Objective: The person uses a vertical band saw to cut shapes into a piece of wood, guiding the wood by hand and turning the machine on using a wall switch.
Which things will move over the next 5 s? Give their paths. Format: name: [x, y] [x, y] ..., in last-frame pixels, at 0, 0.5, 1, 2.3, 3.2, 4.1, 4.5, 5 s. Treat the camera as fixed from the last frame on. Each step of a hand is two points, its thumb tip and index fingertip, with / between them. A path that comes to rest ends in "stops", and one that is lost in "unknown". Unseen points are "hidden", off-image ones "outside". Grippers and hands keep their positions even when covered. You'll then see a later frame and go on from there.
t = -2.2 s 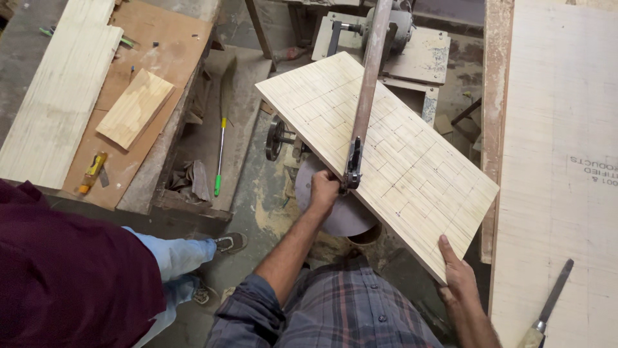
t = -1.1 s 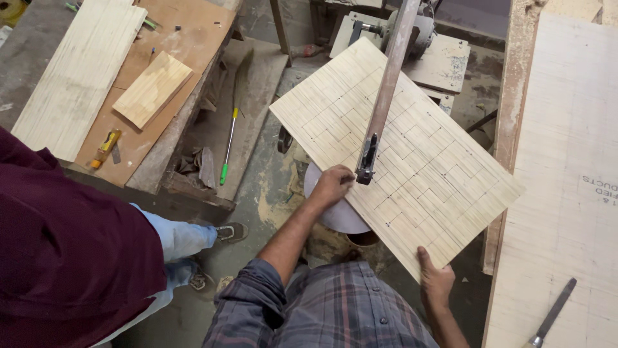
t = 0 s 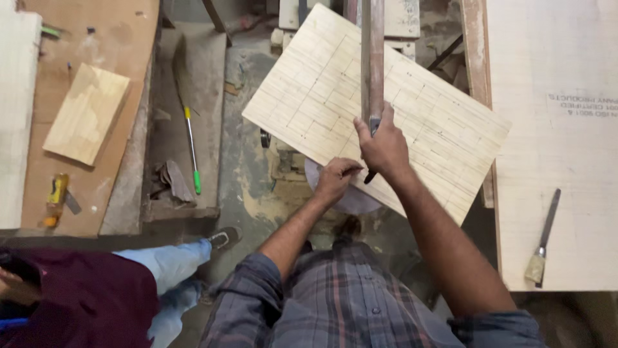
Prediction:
wooden board with marked pattern: [377, 116] [370, 118] [371, 113] [383, 113] [412, 149] [415, 144] [414, 141] [413, 140]
left hand: [355, 170]/[359, 166] [359, 168]/[360, 160] [360, 168]/[361, 161] [359, 167]/[349, 135] [347, 187]/[348, 168] [346, 198]/[344, 176] stops
right hand: [359, 123]/[382, 107] [356, 117]/[379, 104] [419, 167]/[392, 145] [472, 179]/[457, 177] [491, 258]/[473, 242] [492, 256]/[480, 245] [492, 248]/[479, 235] [489, 245]/[477, 237]

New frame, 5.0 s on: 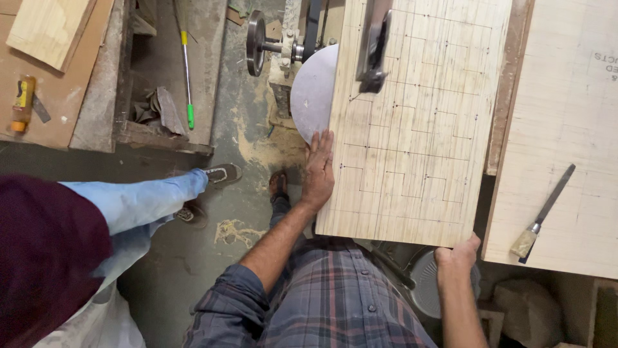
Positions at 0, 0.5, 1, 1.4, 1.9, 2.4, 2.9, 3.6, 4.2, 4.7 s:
wooden board with marked pattern: [417, 102] [417, 100] [416, 94] [412, 99] [412, 98] [412, 99] [411, 97] [414, 91] [411, 92] [407, 92]
left hand: [330, 154]/[331, 132] [329, 156]/[331, 131] [328, 155]/[331, 129] [327, 157]/[328, 129] [325, 152]/[327, 128] [323, 155]/[326, 128] [322, 154]/[325, 126] [322, 149]/[326, 119] stops
right hand: [471, 226]/[461, 216] [474, 227]/[464, 216] [472, 220]/[462, 209] [473, 221]/[461, 205] [475, 222]/[462, 208] [477, 221]/[464, 206] [474, 219]/[462, 205] [470, 215]/[462, 202] [476, 214]/[464, 202] [477, 210]/[463, 196]

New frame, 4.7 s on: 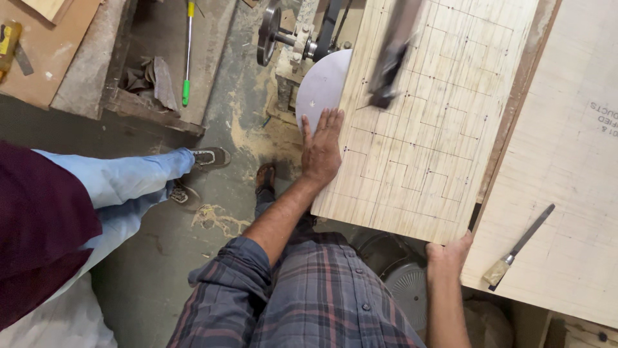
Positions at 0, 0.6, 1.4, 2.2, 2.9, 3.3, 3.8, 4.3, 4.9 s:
left hand: [330, 141]/[340, 110] [333, 136]/[341, 108] [327, 133]/[339, 104] [329, 131]/[342, 102] [329, 130]/[340, 100] [328, 129]/[342, 99] [331, 128]/[342, 98] [331, 126]/[343, 96] [331, 124]/[343, 93]
right hand: [467, 226]/[456, 212] [468, 224]/[456, 210] [468, 227]/[454, 213] [466, 222]/[454, 205] [472, 217]/[459, 198] [469, 218]/[456, 202] [469, 218]/[457, 201] stops

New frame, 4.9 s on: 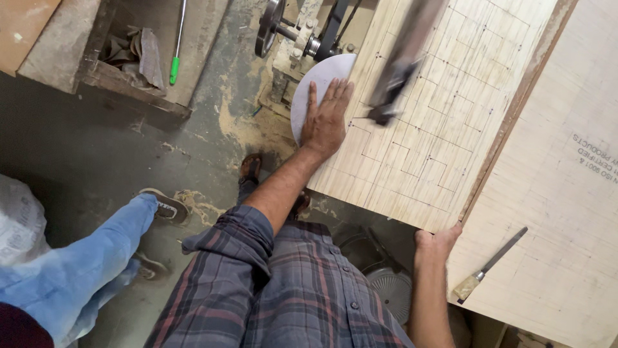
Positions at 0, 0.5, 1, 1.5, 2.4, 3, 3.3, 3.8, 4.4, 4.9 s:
wooden board with marked pattern: [432, 97] [432, 96] [407, 56] [374, 1] [373, 5] [375, 8] [372, 13] [368, 21] [374, 9] [362, 9]
wooden saw control lever: hidden hidden [413, 193] [423, 168] [423, 179] stops
left hand: [333, 112]/[349, 81] [332, 109]/[350, 78] [341, 110]/[341, 73] [339, 103]/[338, 69] [341, 102]/[338, 70] [341, 102]/[357, 77] [348, 97]/[362, 86] [348, 107]/[363, 93] [352, 123]/[364, 106] [352, 126]/[364, 109]
right hand: [459, 215]/[448, 197] [462, 211]/[450, 194] [521, 140]/[488, 112] [420, 190]/[414, 176] [411, 144]/[406, 144] [379, 133]/[402, 113] [402, 105]/[399, 105] [404, 56]/[427, 41] [399, 76]/[399, 69] [345, 88]/[385, 45]

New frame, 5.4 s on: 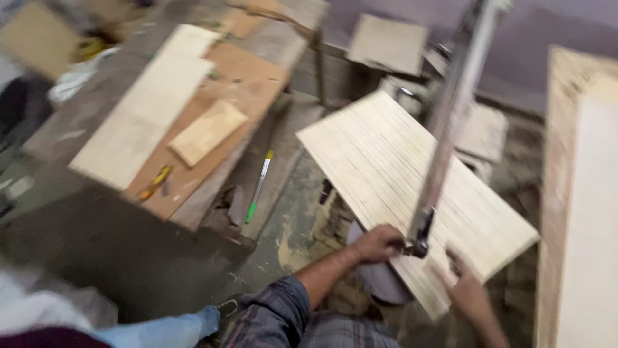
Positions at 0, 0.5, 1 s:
wooden board with marked pattern: [410, 198] [412, 176] [416, 179]
left hand: [397, 247]/[402, 243] [349, 178]/[345, 175] [384, 178]/[377, 170]
right hand: [433, 268]/[451, 251] [401, 261]/[409, 233] [433, 298]/[440, 261]

